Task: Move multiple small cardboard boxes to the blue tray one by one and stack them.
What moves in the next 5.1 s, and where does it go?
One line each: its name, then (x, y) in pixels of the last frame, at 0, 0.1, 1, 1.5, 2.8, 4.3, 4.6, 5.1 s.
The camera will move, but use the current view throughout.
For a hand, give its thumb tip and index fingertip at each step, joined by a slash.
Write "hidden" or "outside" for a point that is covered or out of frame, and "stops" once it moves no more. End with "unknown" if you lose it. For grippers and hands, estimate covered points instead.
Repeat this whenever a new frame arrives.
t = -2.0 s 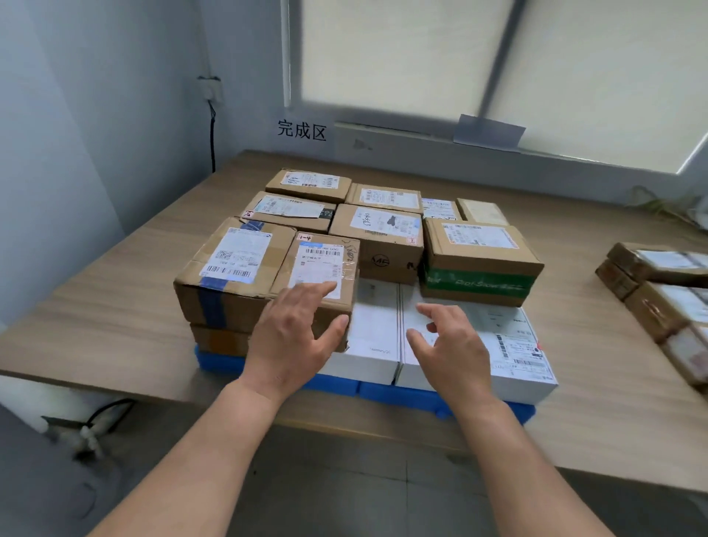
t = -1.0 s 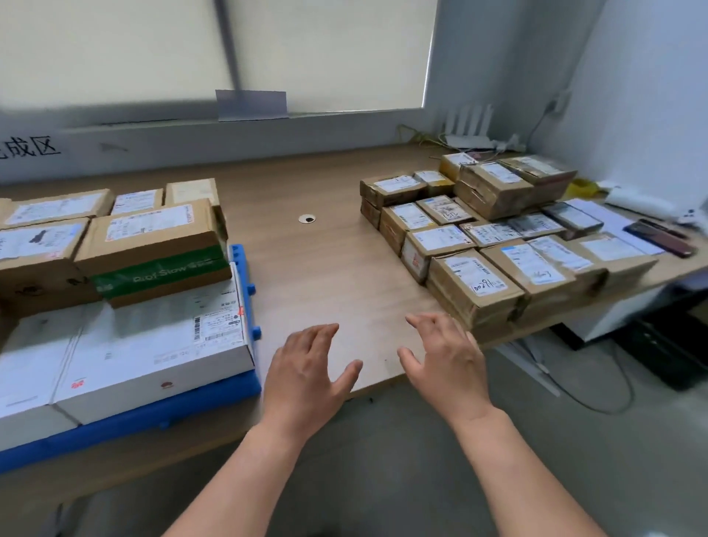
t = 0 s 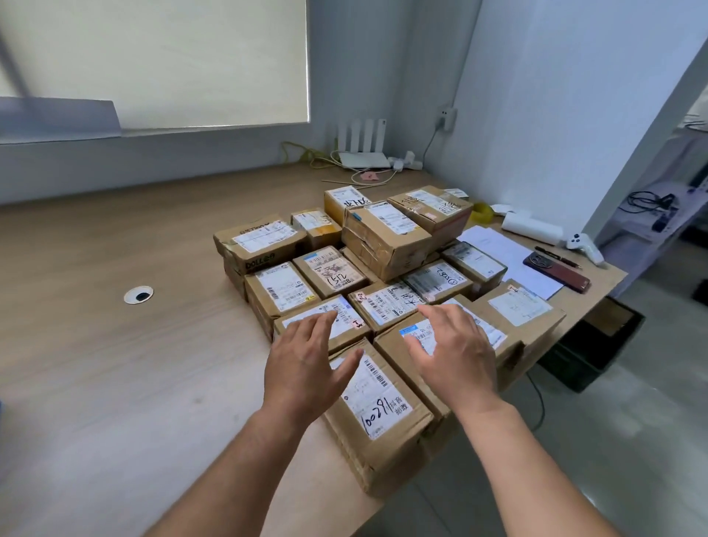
small cardboard box with teal tape patch: (385, 238) (385, 238) (397, 229) (397, 230) (310, 268) hidden hidden hidden
left hand: (361, 341)/(334, 298) (365, 328)/(338, 289) (404, 230)/(373, 221) (404, 241)/(373, 223) (301, 319)/(254, 284) unknown
right hand: (410, 341)/(420, 312) (415, 326)/(425, 298) (425, 230)/(422, 232) (423, 237)/(415, 228) (368, 300)/(339, 248) unknown

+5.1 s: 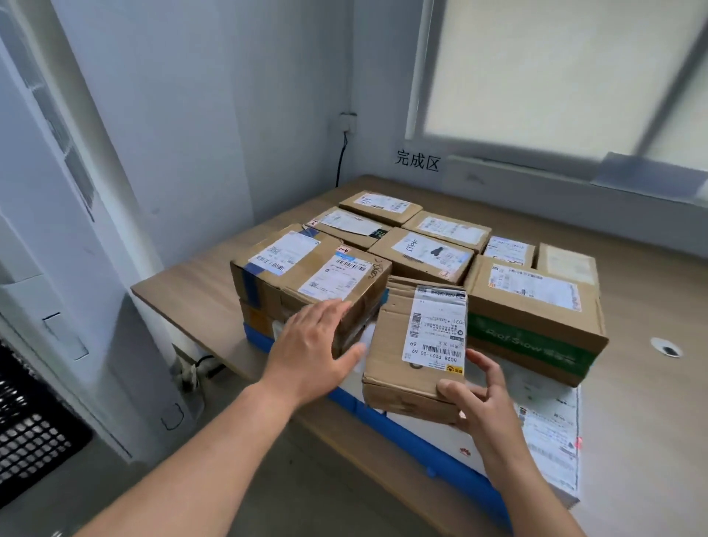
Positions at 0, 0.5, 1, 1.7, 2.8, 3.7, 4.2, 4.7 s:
small cardboard box with teal tape patch: (418, 348) (403, 330) (401, 327) (401, 327) (395, 326) stops
left hand: (365, 338)/(351, 292) (352, 309)/(363, 294) (357, 330)/(366, 294) (357, 328)/(367, 293) outside unknown
right hand: (437, 384)/(462, 349) (410, 351)/(439, 336) (414, 334)/(436, 336) (412, 332)/(443, 332) outside unknown

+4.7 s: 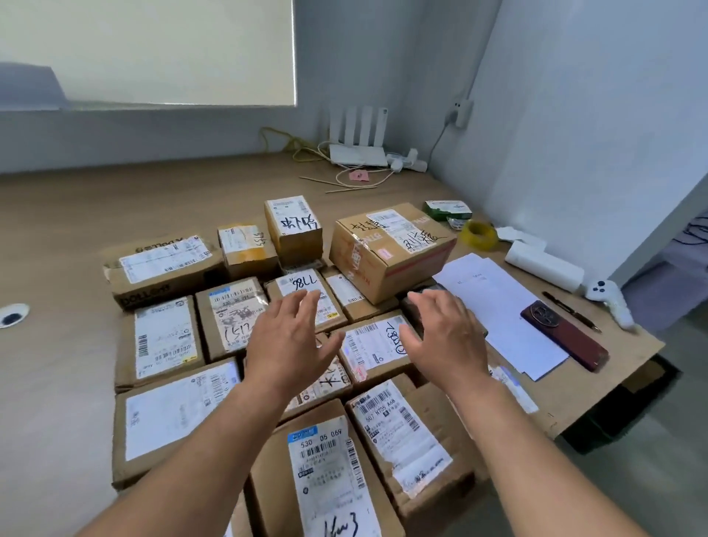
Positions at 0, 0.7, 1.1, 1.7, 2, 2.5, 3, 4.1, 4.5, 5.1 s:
wide cardboard box with BTN tape and red stripe: (393, 250) (394, 245) (393, 247) (387, 245) (341, 260) (122, 371) outside outside outside outside
left hand: (345, 322)/(317, 276) (396, 245)/(354, 230) (396, 250)/(364, 240) (380, 280)/(347, 249) (336, 312)/(302, 270) outside unknown
right hand: (406, 334)/(413, 304) (436, 227)/(443, 211) (436, 236)/(431, 228) (459, 252)/(443, 220) (435, 276)/(412, 226) (275, 415)/(243, 305) unknown

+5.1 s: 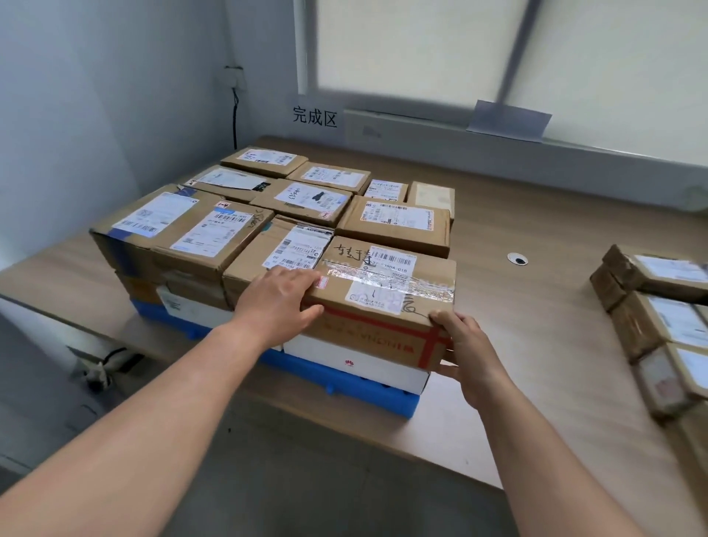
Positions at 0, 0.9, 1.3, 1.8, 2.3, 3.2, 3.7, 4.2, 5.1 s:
left hand: (325, 299)/(321, 262) (331, 295)/(320, 261) (371, 296)/(360, 264) (466, 344)/(452, 308) outside/(707, 404) outside outside outside/(702, 454) outside
right hand: (430, 311)/(433, 312) (435, 305)/(462, 300) (456, 317)/(475, 294) (550, 381)/(553, 354) outside outside outside outside outside

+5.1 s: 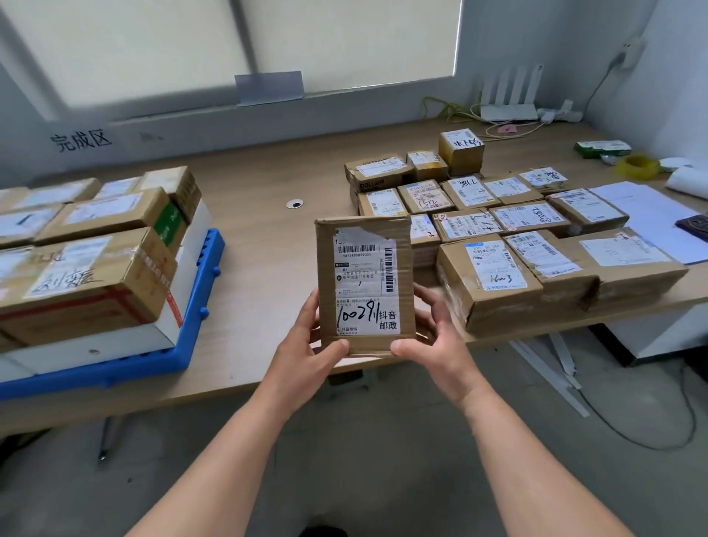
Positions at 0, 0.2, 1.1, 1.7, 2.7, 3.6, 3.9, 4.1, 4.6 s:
small cardboard box marked 100291: (366, 286) (348, 270) outside outside outside outside outside outside outside
left hand: (346, 340)/(321, 281) (326, 330)/(298, 268) outside outside outside outside outside outside outside
right hand: (391, 349)/(404, 287) (372, 342)/(393, 275) outside outside outside outside outside outside outside

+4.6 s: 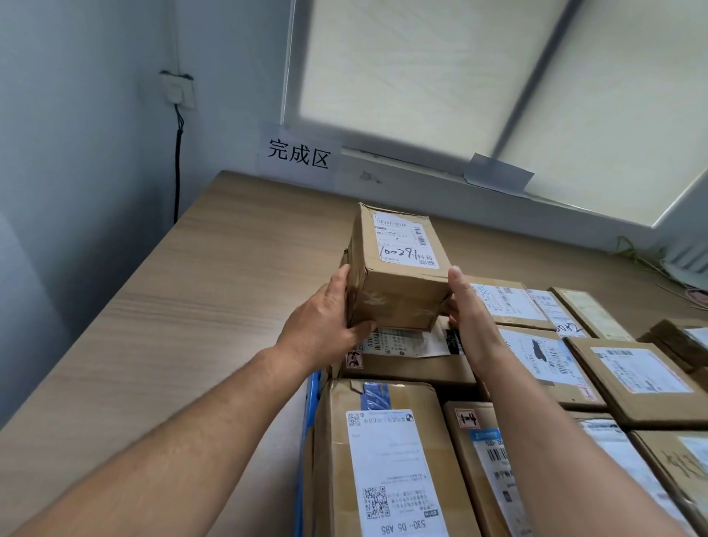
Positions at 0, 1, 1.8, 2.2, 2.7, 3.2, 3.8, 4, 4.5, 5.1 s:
small cardboard box marked 100291: (398, 266) (483, 319) hidden hidden hidden hidden hidden hidden hidden hidden
left hand: (375, 321)/(350, 256) (578, 420)/(527, 362) outside outside outside outside outside outside outside outside
right hand: (450, 268)/(425, 272) (614, 414)/(603, 373) outside outside outside outside outside outside outside outside

